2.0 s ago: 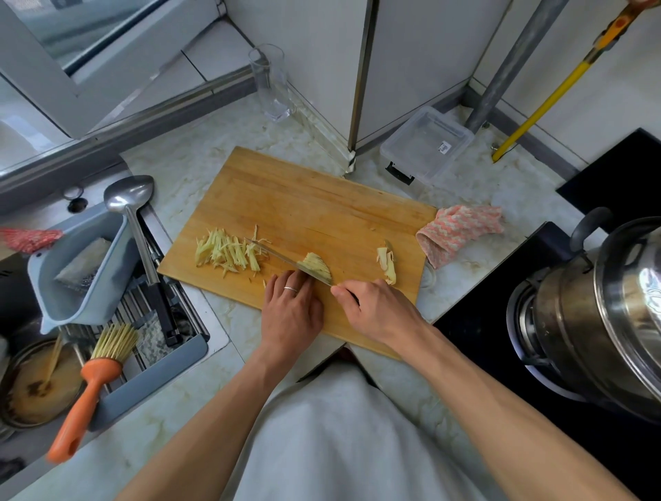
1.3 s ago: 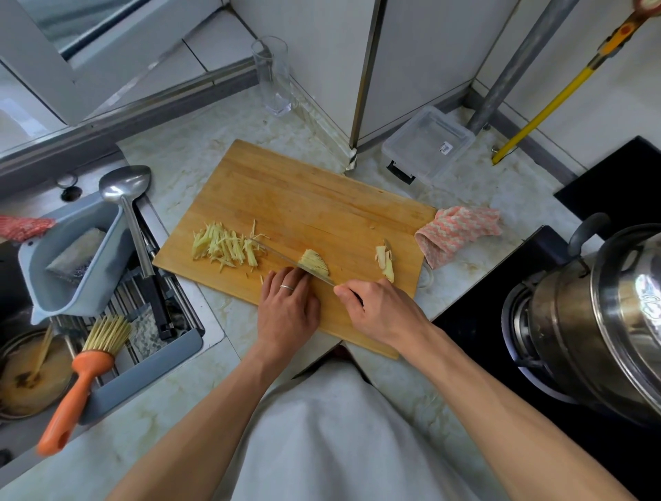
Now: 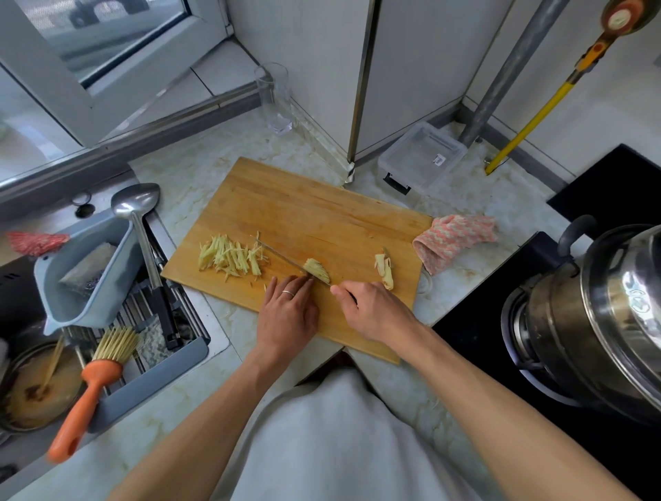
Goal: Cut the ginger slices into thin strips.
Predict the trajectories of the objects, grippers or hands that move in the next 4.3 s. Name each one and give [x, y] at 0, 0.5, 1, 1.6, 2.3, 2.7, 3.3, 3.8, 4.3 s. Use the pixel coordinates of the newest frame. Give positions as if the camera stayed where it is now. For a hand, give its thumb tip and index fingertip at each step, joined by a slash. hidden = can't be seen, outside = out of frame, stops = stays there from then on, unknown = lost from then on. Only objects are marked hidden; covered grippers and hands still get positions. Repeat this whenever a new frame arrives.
cleaver with black handle: [302, 269] [302, 279] [302, 268] [313, 269] [327, 268] [310, 270] [310, 268] [305, 267] [334, 248]
left hand: [308, 303]/[307, 286] [303, 308]/[301, 292] [302, 310]/[299, 292] [290, 312]/[291, 302] [303, 297]/[305, 278] [310, 301]/[307, 281] [314, 301]/[304, 282] [312, 303]/[305, 280] [302, 281]/[316, 258]
right hand: [333, 285]/[354, 308] [331, 293]/[351, 318] [337, 290]/[358, 316] [347, 289]/[367, 315] [355, 284]/[374, 314] [342, 285]/[365, 311] [342, 287]/[364, 312] [336, 283]/[358, 307] [359, 265]/[377, 294]

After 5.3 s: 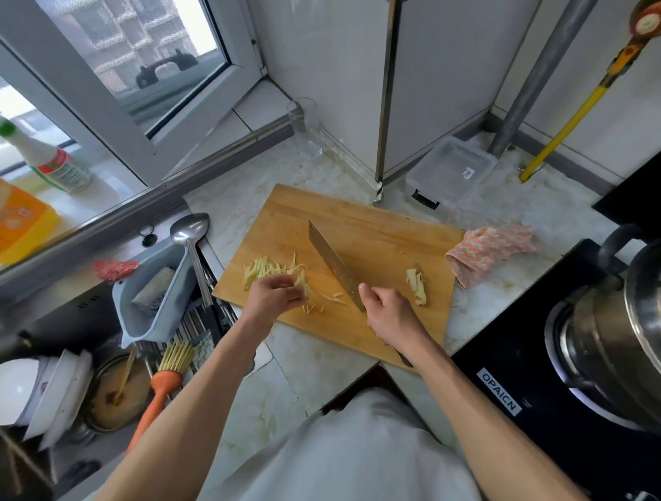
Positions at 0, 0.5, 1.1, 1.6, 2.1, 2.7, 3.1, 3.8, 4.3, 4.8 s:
cleaver with black handle: [339, 269] [323, 260] [302, 252] [296, 258] [306, 254] [320, 253] [321, 255] [331, 266] [308, 249] [311, 248]
pile of thin ginger strips: [268, 272] [284, 279] [274, 276] [273, 273] [280, 271] [286, 265] [282, 264] [288, 262] [264, 269] [264, 269]
left hand: [302, 293]/[300, 286] [278, 272]/[280, 272] [257, 273]/[271, 273] [294, 288]/[272, 258] [281, 273]/[274, 254] [277, 274]/[280, 259] [277, 271]/[282, 255] [317, 304]/[327, 292] [246, 276]/[242, 260] [260, 276]/[272, 255]
right hand: [361, 283]/[373, 315] [345, 273]/[360, 304] [327, 266]/[344, 295] [320, 271]/[338, 300] [332, 270]/[347, 300] [343, 268]/[359, 298] [346, 270]/[361, 300] [354, 292]/[364, 321] [329, 267]/[341, 298] [338, 263]/[344, 290]

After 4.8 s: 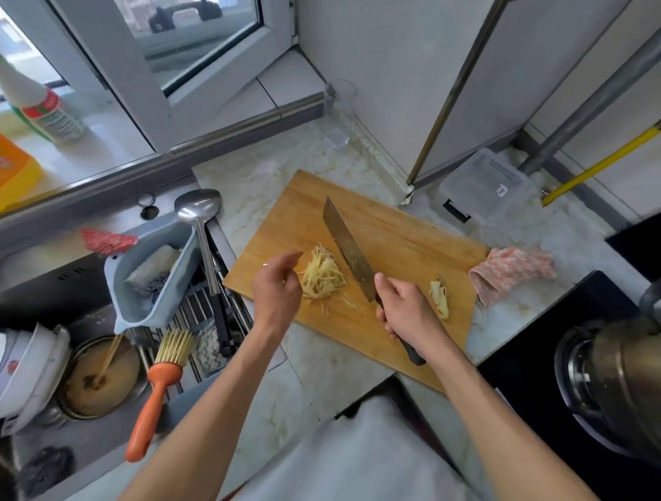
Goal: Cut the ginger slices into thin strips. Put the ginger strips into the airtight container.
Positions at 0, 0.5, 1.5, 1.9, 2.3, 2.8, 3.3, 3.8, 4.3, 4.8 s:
cleaver with black handle: [351, 253] [371, 245] [381, 243] [372, 218] [360, 201] stops
clear plastic container with black latches: [481, 194] [481, 194] [481, 194] [481, 194] [481, 194] [481, 194] [482, 189] [469, 220] [450, 250] [391, 246]
clear plastic lid: [485, 183] [485, 183] [485, 183] [485, 183] [485, 183] [485, 183] [487, 181] [472, 213] [458, 246] [441, 265]
pile of thin ginger strips: [321, 275] [321, 275] [334, 276] [327, 271] stops
left hand: [285, 274]/[299, 251] [318, 284]/[342, 260] [322, 269]/[329, 252] [320, 250]/[331, 242] [326, 241]/[335, 235] [390, 226]/[401, 223] [410, 214]/[420, 213] [467, 227]/[423, 202] [441, 256]/[432, 232] [386, 248]/[396, 251]
right hand: [377, 273]/[375, 299] [389, 266]/[384, 291] [394, 271]/[401, 298] [381, 247]/[390, 241] [392, 234]/[388, 225] [483, 209]/[486, 216] [481, 214]/[477, 218] [473, 262]/[470, 272] [465, 252]/[463, 229] [465, 263]/[449, 258]

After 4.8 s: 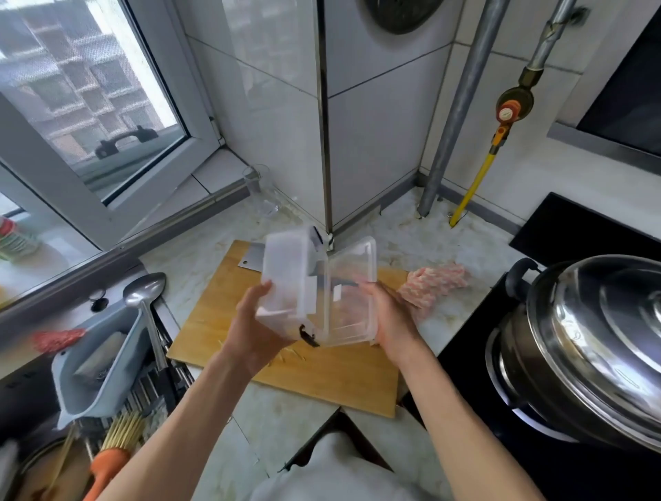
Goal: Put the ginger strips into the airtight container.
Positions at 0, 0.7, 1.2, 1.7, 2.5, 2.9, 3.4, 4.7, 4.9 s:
cleaver with black handle: [253, 259] [253, 259] [253, 259] [253, 259] [285, 242] [312, 251] [299, 302] [262, 297] [221, 306]
clear plastic container with black latches: [289, 284] [317, 258] [304, 266] [218, 269] [208, 258] [255, 247] [262, 247] stops
clear plastic lid: [349, 292] [375, 258] stops
left hand: [277, 285]/[302, 288] [292, 247]/[323, 254] [273, 264]/[305, 276] [194, 281]/[197, 282] [196, 260]/[191, 277] [266, 253]/[266, 266] [227, 297]/[234, 297] [221, 317]/[221, 308] [159, 325]/[170, 316]
right hand: [357, 285]/[345, 284] [391, 262]/[390, 263] [331, 274]/[330, 279] [270, 264]/[279, 273] [308, 278]/[319, 280] [329, 290]/[339, 302] [316, 316]/[332, 318] [288, 324]/[304, 333] [244, 336]/[258, 351]

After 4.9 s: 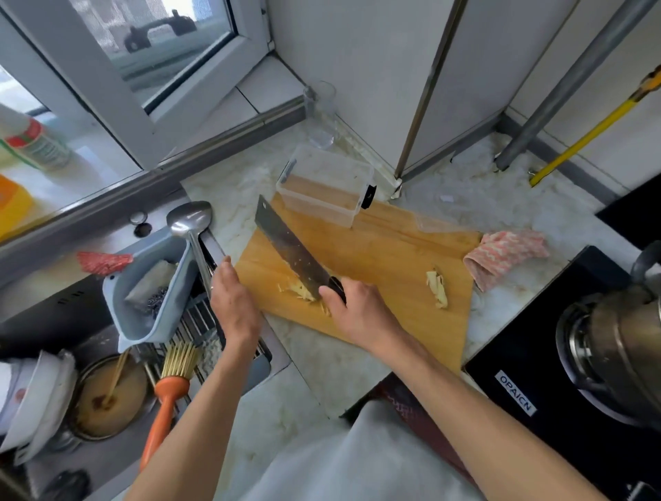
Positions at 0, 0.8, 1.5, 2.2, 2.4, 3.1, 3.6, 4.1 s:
cleaver with black handle: [296, 254] [263, 278] [308, 290] [338, 292] [397, 306] [348, 303] [366, 314] [331, 313]
pile of thin ginger strips: [304, 291] [304, 291] [304, 291] [304, 291] [304, 291] [304, 291] [333, 290] [324, 295]
left hand: [224, 266]/[230, 255] [225, 265]/[238, 259] [238, 270]/[247, 261] [245, 280]/[255, 278] [278, 268]/[285, 265] [311, 264]/[303, 246] [332, 259]/[331, 250] [303, 246]/[328, 249]
right hand: [318, 289]/[332, 306] [284, 309]/[295, 327] [337, 312]/[354, 331] [366, 323]/[381, 351] [406, 341]/[409, 371] [349, 333]/[356, 346] [370, 340]/[360, 365] [333, 332]/[323, 355]

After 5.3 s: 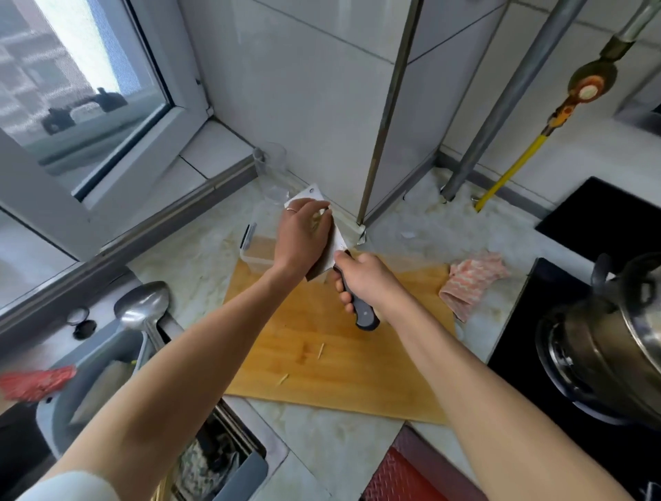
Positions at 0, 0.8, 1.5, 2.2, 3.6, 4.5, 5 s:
cleaver with black handle: [330, 243] [332, 223] [326, 221] [334, 213] [394, 355] [323, 374] [314, 381]
pile of thin ginger strips: [318, 217] hidden hidden [285, 259] stops
left hand: [325, 211]/[326, 206] [302, 241]/[314, 230] [277, 238]/[296, 213] [271, 258]/[295, 241] [293, 377]/[278, 353] [279, 388]/[274, 357] [285, 400]/[280, 359]
right hand: [334, 251]/[335, 277] [350, 238]/[348, 266] [349, 235]/[352, 263] [353, 232]/[352, 259] [418, 394]/[415, 416] [347, 406]/[359, 429] [339, 411]/[343, 433]

